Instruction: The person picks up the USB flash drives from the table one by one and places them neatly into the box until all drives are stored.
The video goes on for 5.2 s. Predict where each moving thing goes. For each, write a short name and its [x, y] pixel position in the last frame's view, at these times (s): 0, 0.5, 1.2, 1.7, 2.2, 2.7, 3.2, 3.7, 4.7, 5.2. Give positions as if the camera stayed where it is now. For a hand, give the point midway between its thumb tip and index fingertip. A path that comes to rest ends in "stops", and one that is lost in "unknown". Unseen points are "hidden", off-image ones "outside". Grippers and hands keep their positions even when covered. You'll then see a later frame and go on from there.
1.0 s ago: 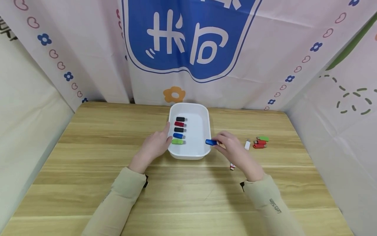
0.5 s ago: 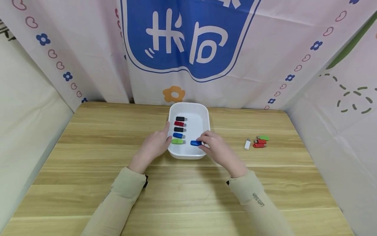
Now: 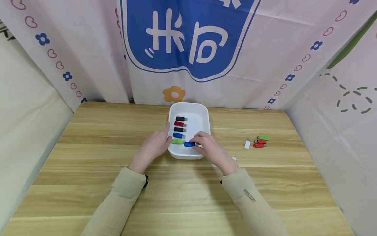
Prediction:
blue USB flash drive: [190, 144] [185, 147] [179, 147] stops
right hand: [186, 145] [180, 146] [175, 147] [173, 148] [173, 148] [173, 148] [173, 146] [175, 141] [218, 142] [229, 156]

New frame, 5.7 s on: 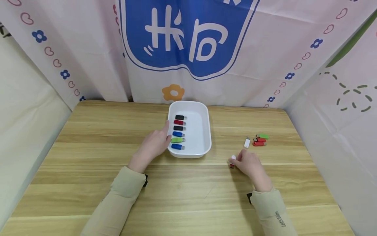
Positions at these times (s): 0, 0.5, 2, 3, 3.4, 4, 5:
white and red USB flash drive: [233, 161] [232, 160] [228, 139] [211, 136] [200, 140] [192, 144] [193, 147]
right hand: [229, 162] [226, 162] [224, 141] [207, 138] [199, 140] [189, 143] [192, 146]

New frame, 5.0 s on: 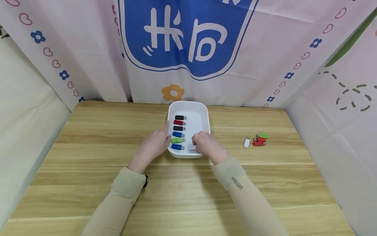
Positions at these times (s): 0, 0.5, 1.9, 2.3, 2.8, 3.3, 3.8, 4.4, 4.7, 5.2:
plain white USB flash drive: [247, 142] [247, 142] [247, 142] [247, 142] [247, 142] [248, 142] [247, 144] [243, 143] [241, 141] [236, 135]
right hand: [192, 146] [192, 145] [188, 140] [201, 132] [232, 133] [242, 138] [239, 141] [237, 143] [236, 140] [231, 135]

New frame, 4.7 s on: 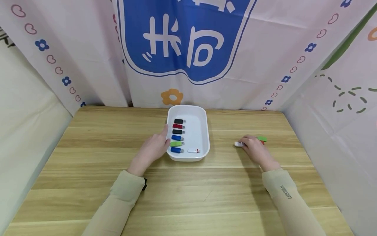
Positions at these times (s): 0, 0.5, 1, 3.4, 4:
plain white USB flash drive: [240, 144] [234, 138] [228, 136] [193, 141] [193, 143]
right hand: [234, 143] [230, 138] [223, 136] [190, 141] [189, 140]

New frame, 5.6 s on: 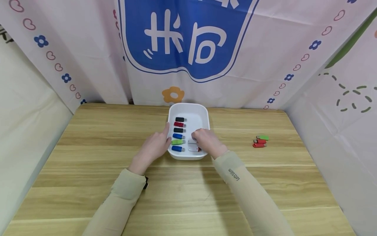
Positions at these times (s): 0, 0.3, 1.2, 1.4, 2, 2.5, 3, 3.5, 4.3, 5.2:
red USB flash drive: [259, 146] [259, 146] [259, 146] [259, 146] [259, 145] [259, 145] [259, 145] [259, 145] [255, 144] [237, 133]
right hand: [191, 141] [190, 141] [197, 130] [207, 128] [237, 137] [251, 143] [254, 145] [253, 145] [249, 144] [232, 134]

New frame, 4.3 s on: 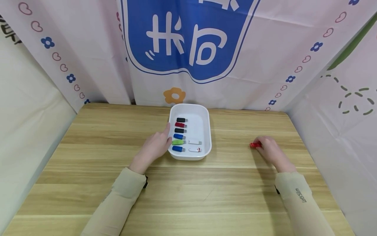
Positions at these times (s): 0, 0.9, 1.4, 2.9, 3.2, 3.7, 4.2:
red USB flash drive: [256, 145] [237, 134] [225, 133] [199, 131] [197, 130] [194, 131] [193, 134]
right hand: [250, 146] [232, 135] [220, 134] [196, 132] [193, 132] [190, 132] [188, 134]

